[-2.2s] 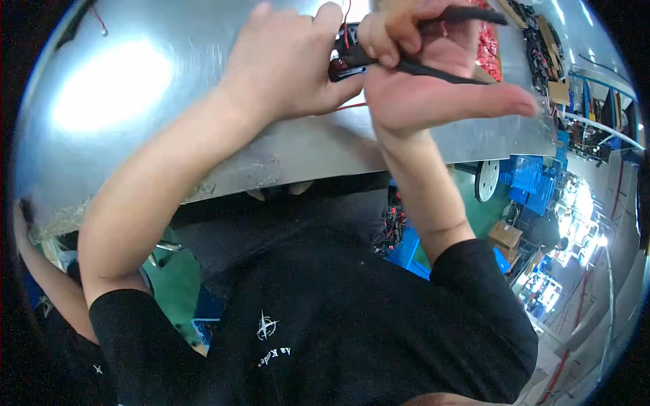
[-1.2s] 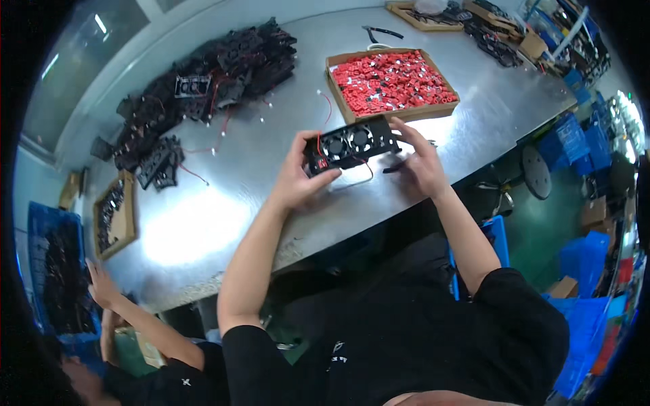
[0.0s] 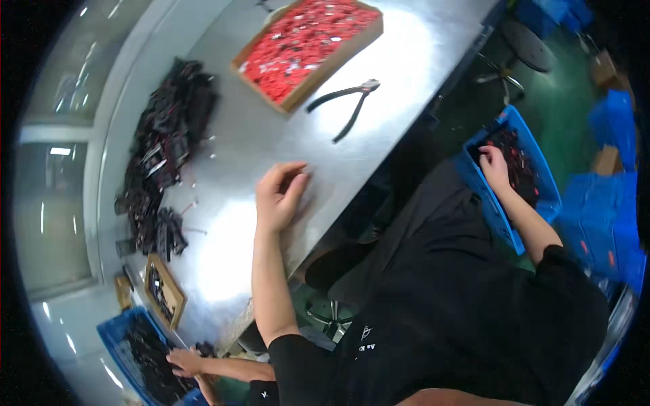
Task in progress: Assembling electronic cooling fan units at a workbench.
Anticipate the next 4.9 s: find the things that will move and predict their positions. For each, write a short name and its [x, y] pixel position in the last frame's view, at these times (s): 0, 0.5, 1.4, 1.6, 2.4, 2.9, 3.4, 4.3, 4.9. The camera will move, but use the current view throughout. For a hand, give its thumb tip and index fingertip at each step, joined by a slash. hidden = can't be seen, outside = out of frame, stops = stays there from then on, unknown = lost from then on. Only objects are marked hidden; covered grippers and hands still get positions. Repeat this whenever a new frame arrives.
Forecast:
black dual-fan unit with red wires: hidden hidden hidden [164, 223] [172, 219] [150, 218] [134, 188] [213, 171] [238, 154]
left hand: [305, 169]/[306, 160] [253, 151]/[247, 150] [170, 170]/[156, 176] [179, 222]/[162, 227] [154, 240]/[151, 244] [151, 232]/[149, 229] [131, 212]/[129, 199] [198, 175]/[204, 144] [221, 154]/[238, 125]
right hand: [490, 158]/[491, 151] [344, 135]/[312, 114] [299, 151]/[265, 133] [294, 157]/[264, 138] [290, 158]/[267, 142] unknown

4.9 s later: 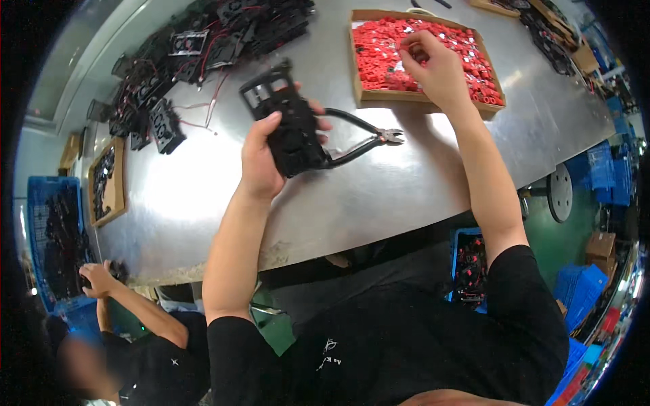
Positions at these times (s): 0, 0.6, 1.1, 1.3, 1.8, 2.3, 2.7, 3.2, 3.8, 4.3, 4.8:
black dual-fan unit with red wires: [285, 120] [330, 148] [334, 152] [330, 157] [315, 174] [284, 154] [274, 138] [297, 146] [309, 143] [324, 158] [332, 156]
small red switch: hidden [354, 110] [349, 112] [345, 122] [334, 144] [287, 138] [295, 137] [305, 136] [317, 135] [336, 150] [338, 146]
left hand: [271, 109]/[303, 89] [311, 121]/[334, 109] [318, 127]/[333, 108] [314, 128]/[328, 108] [346, 153]/[326, 129] [285, 138]/[275, 115] [286, 141]/[279, 110] [308, 149]/[303, 115] [336, 161]/[316, 123] [350, 184]/[322, 142] [324, 143]/[316, 140]
right hand: [402, 55]/[405, 50] [359, 117]/[353, 103] [355, 120]/[354, 108] [350, 129]/[348, 116] [351, 154]/[340, 143] [344, 130]/[328, 106] [345, 124]/[328, 102] [341, 128]/[328, 111] [380, 86]/[345, 71] [345, 132]/[329, 118] [354, 176]/[336, 130]

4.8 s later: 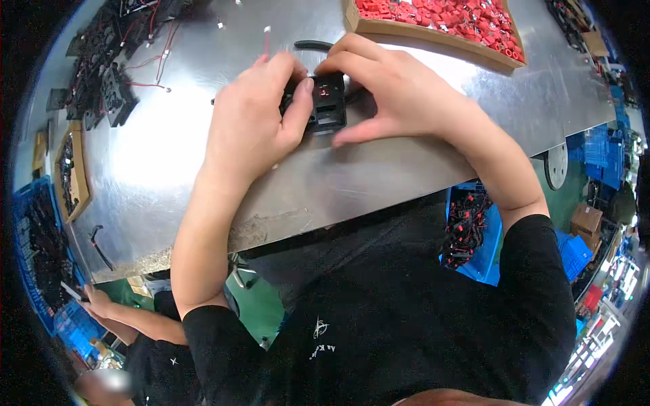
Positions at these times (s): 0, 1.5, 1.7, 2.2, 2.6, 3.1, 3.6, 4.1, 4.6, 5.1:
black-handled cutting pliers: [325, 49] [325, 49] [325, 49] [325, 49] [325, 49] [325, 49] [325, 49] [343, 80] [426, 61] [431, 69]
black dual-fan unit with red wires: [317, 104] [305, 91] [306, 92] [307, 89] [309, 90] [312, 90] [315, 89] [289, 78] [326, 88] [376, 100]
small red switch: [325, 90] [321, 76] [322, 76] [321, 74] [323, 74] hidden hidden hidden hidden hidden
small red plastic clip: hidden hidden hidden [380, 62] [372, 60] [327, 71] [328, 74] [300, 63] [335, 75] [384, 88]
left hand: [305, 86]/[295, 83] [330, 117]/[301, 65] [328, 114]/[299, 64] [325, 112]/[299, 63] [328, 114]/[301, 64] [333, 112]/[304, 62] [335, 109]/[304, 67] [313, 96]/[277, 56] [343, 105]/[309, 66] [388, 123]/[368, 75]
right hand: [346, 129]/[323, 69] [375, 10]/[379, 2] [374, 52]/[381, 45] [391, 48]/[383, 39] [377, 58]/[375, 50] [343, 74]/[336, 65] [347, 73]/[336, 61] [359, 71]/[333, 35] [535, 36]/outside [566, 82]/outside

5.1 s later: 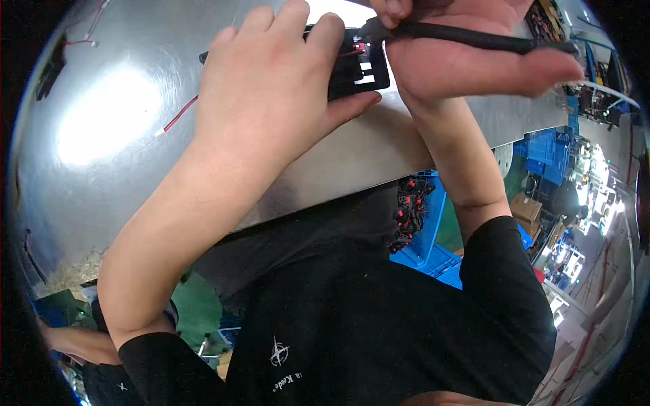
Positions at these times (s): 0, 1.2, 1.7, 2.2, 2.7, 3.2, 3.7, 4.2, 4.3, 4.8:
black-handled cutting pliers: [437, 30] [445, 5] [426, 2] outside [439, 22] [434, 19] [434, 30] [433, 12] [422, 15] [420, 19]
black dual-fan unit with red wires: [345, 61] [323, 59] [315, 73] [312, 62] [317, 55] [319, 57] [315, 64] [318, 64] [313, 65] [312, 59]
small red plastic clip: [360, 48] [348, 51] [343, 70] [341, 54] [339, 37] [338, 41] [345, 52] hidden hidden hidden
left hand: [354, 91]/[343, 29] [324, 87]/[302, 18] [310, 114]/[295, 41] [323, 92]/[297, 29] [326, 82]/[291, 18] [322, 84]/[289, 28] [321, 94]/[335, 33] [343, 97]/[331, 28] [338, 97]/[327, 33] [332, 96]/[333, 34]

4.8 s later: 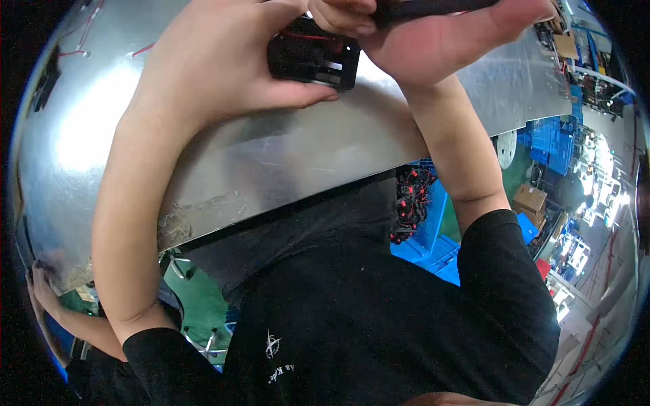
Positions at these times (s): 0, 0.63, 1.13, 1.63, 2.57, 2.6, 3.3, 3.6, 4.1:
black-handled cutting pliers: [411, 10] [420, 14] [401, 30] [400, 34] [422, 22] [421, 23] [431, 25] [438, 0] outside
black dual-fan unit with red wires: [305, 55] [293, 57] [282, 54] [278, 57] [291, 60] [289, 60] [292, 75] [289, 68] [231, 36]
small red plastic clip: hidden [322, 51] [310, 50] [309, 49] [322, 54] [320, 54] [322, 64] [319, 58] [287, 44]
left hand: [325, 91]/[325, 29] [295, 96]/[264, 37] [291, 100]/[275, 42] [293, 100]/[276, 40] [295, 103]/[290, 30] [298, 102]/[294, 29] [291, 110]/[304, 30] [285, 106]/[294, 14] [218, 36]/outside
right hand: [539, 20]/outside [557, 22]/outside unknown

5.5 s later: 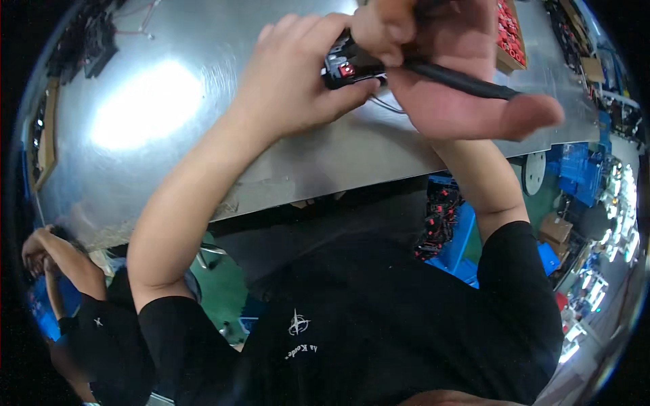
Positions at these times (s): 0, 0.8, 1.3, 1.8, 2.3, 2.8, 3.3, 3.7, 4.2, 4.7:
black-handled cutting pliers: [432, 66] [423, 44] [413, 44] [391, 25] [411, 4] [370, 14] [362, 53] [402, 44] [378, 53] [396, 44]
black dual-fan unit with red wires: [355, 59] [361, 62] [361, 64] [370, 75] [387, 84] [384, 81] [367, 55] [356, 55] [360, 51] [354, 49]
left hand: [359, 83]/[349, 46] [373, 79]/[365, 53] [369, 84]/[345, 48] [366, 89]/[336, 46] [356, 96]/[345, 52] [358, 102]/[345, 65] [355, 83]/[333, 32] [362, 77]/[319, 40] [357, 77]/[312, 45] [352, 70]/[307, 42]
right hand: [543, 132]/outside [537, 64]/outside [540, 56]/outside outside/[355, 36] outside/[394, 64] [549, 24]/[359, 50] [567, 185]/outside [566, 130]/outside [545, 137]/outside [567, 146]/outside

